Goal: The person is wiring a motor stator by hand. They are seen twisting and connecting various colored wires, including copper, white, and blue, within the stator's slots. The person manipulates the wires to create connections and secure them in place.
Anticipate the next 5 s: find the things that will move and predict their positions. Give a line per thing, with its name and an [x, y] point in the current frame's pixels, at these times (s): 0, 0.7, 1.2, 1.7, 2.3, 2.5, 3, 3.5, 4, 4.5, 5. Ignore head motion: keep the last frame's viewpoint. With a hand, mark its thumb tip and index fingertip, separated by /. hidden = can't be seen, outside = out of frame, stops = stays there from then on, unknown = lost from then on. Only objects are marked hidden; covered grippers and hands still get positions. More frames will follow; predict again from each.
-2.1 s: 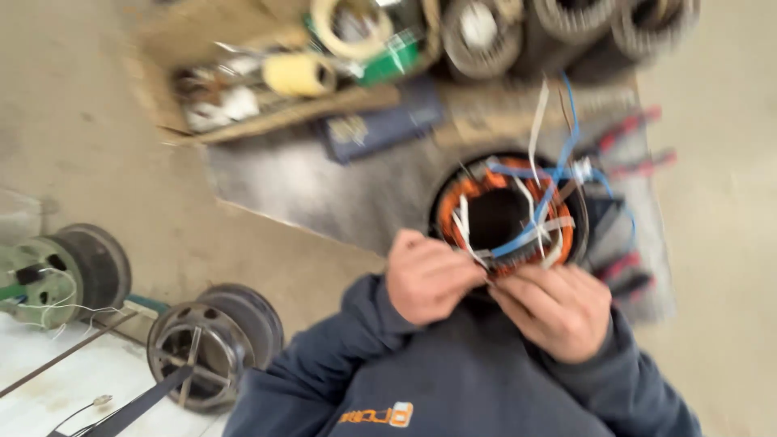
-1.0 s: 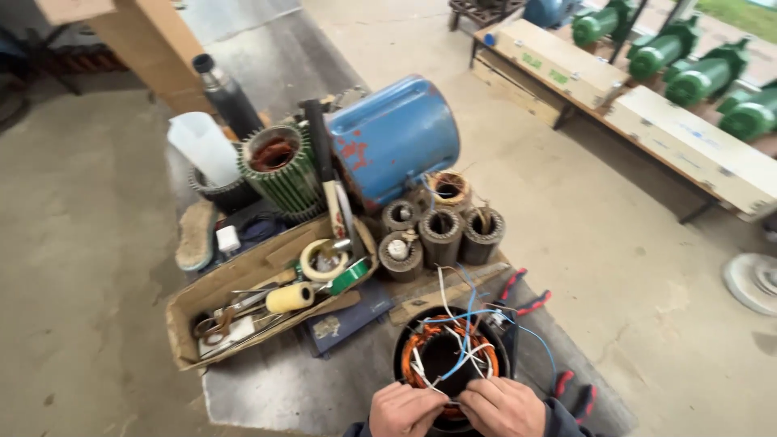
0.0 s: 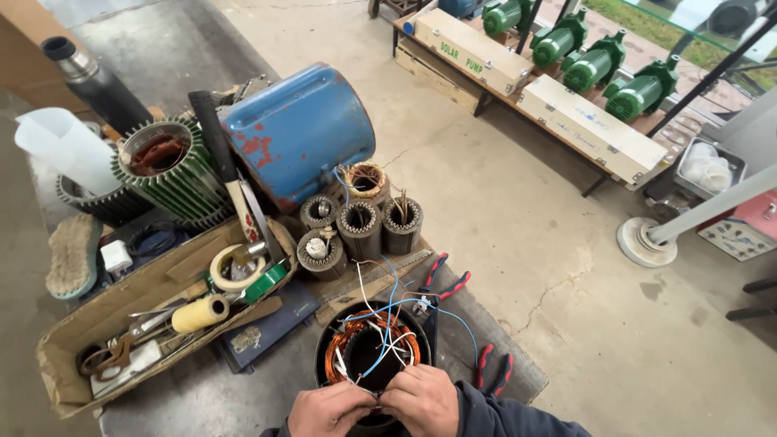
white-sleeved copper lead wire: [378, 401] [366, 401] [363, 401] [364, 399] [361, 400] [360, 405] [358, 403] [348, 397] [351, 402] [347, 405] [345, 409]
left hand: [368, 411]/[369, 399] [358, 413]/[353, 409] [353, 409]/[350, 405] [353, 407]/[353, 398] [342, 412]/[348, 401] [341, 419]/[350, 407] [350, 411]/[348, 401] [341, 411]/[339, 409] [335, 421]/[340, 412] [330, 421]/[328, 412] [326, 431]/[326, 422]
right hand: [387, 414]/[383, 400] [381, 402]/[376, 393] [376, 410]/[374, 395] [376, 408]/[370, 395] [369, 408]/[367, 392] [369, 410]/[365, 395] [364, 407]/[365, 395] [367, 407]/[353, 390] [366, 405]/[353, 395] [368, 405]/[362, 394] [363, 411]/[357, 399]

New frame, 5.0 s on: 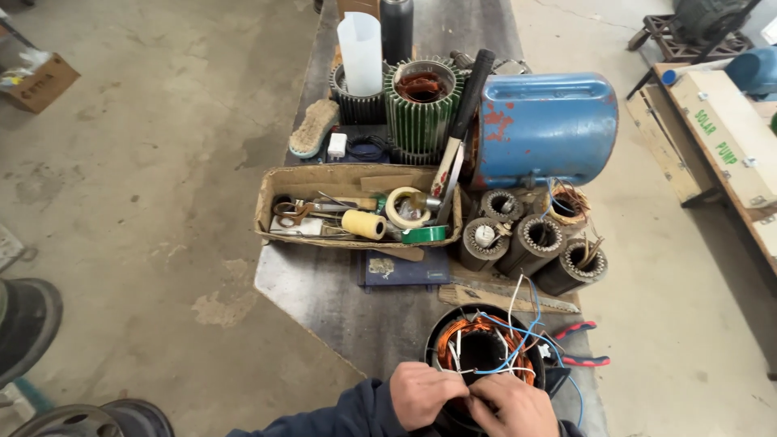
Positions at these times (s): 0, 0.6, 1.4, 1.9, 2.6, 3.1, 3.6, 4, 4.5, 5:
white-sleeved copper lead wire: [469, 392] [470, 391] [460, 386] [478, 408] [472, 409] [481, 420] [498, 435] outside outside [489, 434]
left hand: [453, 399]/[462, 394] [457, 395]/[463, 386] [451, 384]/[465, 376] [454, 406]/[474, 399] [454, 403]/[458, 400] [461, 423]/[470, 420] [476, 431]/[498, 434] [474, 432]/outside [464, 426]/[490, 434] [466, 428]/[491, 434]
right hand: [473, 402]/[473, 388] [472, 403]/[475, 390] [467, 400]/[470, 389] [482, 435]/[487, 418] [480, 421]/[485, 409] outside/[490, 420] outside/[510, 436] outside outside outside/[502, 433]

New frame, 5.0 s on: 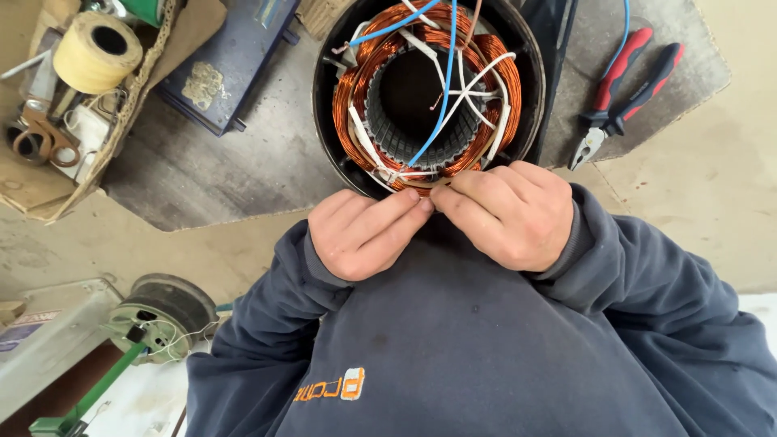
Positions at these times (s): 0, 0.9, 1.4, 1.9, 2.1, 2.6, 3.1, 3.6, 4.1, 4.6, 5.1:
white-sleeved copper lead wire: [429, 198] [406, 189] [401, 193] [379, 187] [375, 187] [407, 189] [401, 187] [405, 185] [406, 187] [398, 185] [398, 189]
left hand: [403, 211]/[427, 202] [391, 194]/[377, 181] [393, 201]/[381, 185] [365, 196]/[361, 180] [362, 195]/[350, 179] [357, 195]/[369, 173] [375, 206]/[379, 184] [380, 197]/[380, 189] [368, 193]/[372, 177] [368, 197]/[375, 179] [370, 195]/[363, 184]
right hand: [461, 203]/[440, 184] [435, 184]/[410, 174] [422, 191]/[406, 182] [394, 187]/[383, 172] [394, 192]/[385, 176] [415, 198]/[408, 176] [420, 183]/[416, 173] [418, 187]/[416, 171] [418, 191]/[407, 167] [408, 188]/[404, 173] [414, 195]/[410, 176]

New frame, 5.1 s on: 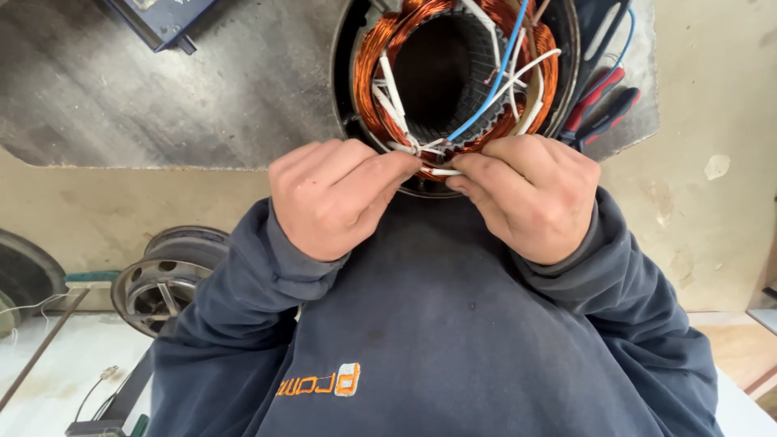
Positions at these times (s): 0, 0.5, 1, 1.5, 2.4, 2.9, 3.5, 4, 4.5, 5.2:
motor stator with copper windings in black housing: [455, 75] [455, 75] [455, 75] [455, 75] [455, 75] [455, 75] [455, 75] [455, 75] [455, 75] [403, 145]
white-sleeved copper lead wire: [444, 171] [422, 173] [424, 182] [441, 176] [425, 178] [426, 182] [418, 190] [419, 180] [475, 195] [475, 195]
left hand: [406, 171]/[411, 155] [396, 173]/[395, 161] [388, 177]/[398, 161] [406, 174]/[414, 159] [402, 188]/[418, 174] [411, 191]/[418, 175] [408, 194]/[407, 179] [408, 183]/[407, 168] [278, 31]/[276, 22] [286, 199]/[304, 75]
right hand: [451, 181]/[462, 158] [439, 177]/[447, 156] [451, 182]/[451, 170] [464, 182]/[470, 164] [446, 184]/[439, 174] [431, 200]/[440, 176] [432, 197]/[433, 166] [428, 188]/[428, 167] [442, 231]/[477, 195] [488, 224]/[513, 219]

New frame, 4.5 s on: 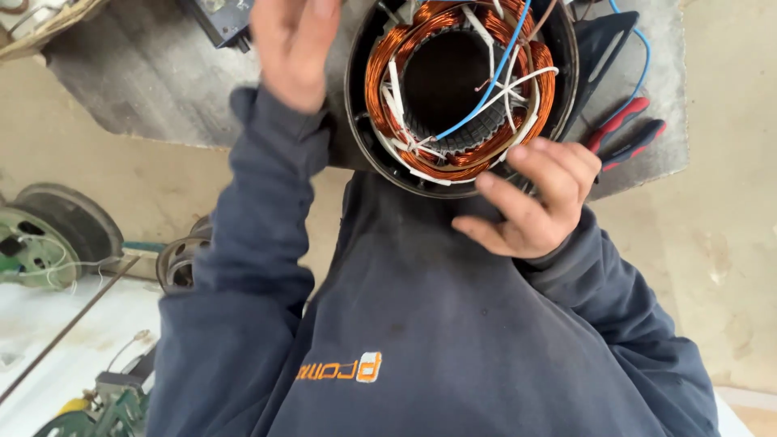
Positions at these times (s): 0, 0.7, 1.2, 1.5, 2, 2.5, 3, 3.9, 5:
motor stator with copper windings in black housing: [461, 85] [428, 106] [431, 86] stops
white-sleeved copper lead wire: [395, 119] [395, 119] [395, 119] [411, 142] [439, 183] [444, 176] [461, 163] [471, 173] [466, 175]
left hand: outside [311, 140]/[344, 38] [371, 172]/[337, 119] [443, 168]/[446, 131] [436, 146]/[436, 140] [408, 194]/[425, 179] [432, 166]/[435, 141] [433, 169]/[436, 164] [429, 175]/[428, 179]
right hand: [453, 209]/[490, 173] [499, 210]/[524, 203] [591, 139]/[606, 87] [470, 179]/[489, 160] [483, 180]/[460, 166] [521, 157]/[527, 142] [534, 148]/[541, 139] [499, 182]/[482, 162] [484, 176]/[488, 161]

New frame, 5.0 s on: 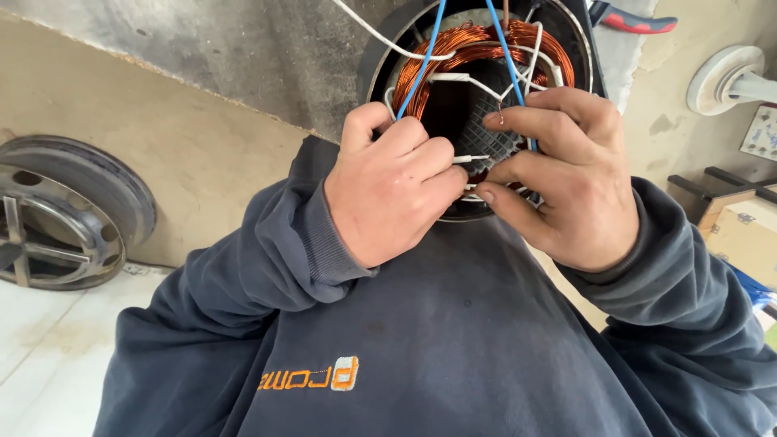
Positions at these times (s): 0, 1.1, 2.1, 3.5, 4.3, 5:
white-sleeved copper lead wire: [470, 187] [465, 177] [470, 163] hidden hidden [464, 191]
left hand: [447, 182]/[443, 186] [451, 176]/[449, 173] [449, 173]/[450, 170] [455, 174]/[446, 179] [465, 189]/[461, 183] [447, 186]/[442, 180]
right hand: [487, 190]/[498, 178] [489, 176]/[495, 163] [484, 167]/[487, 153] [487, 187]/[477, 173] [493, 173]/[490, 171] [484, 180]/[492, 171]

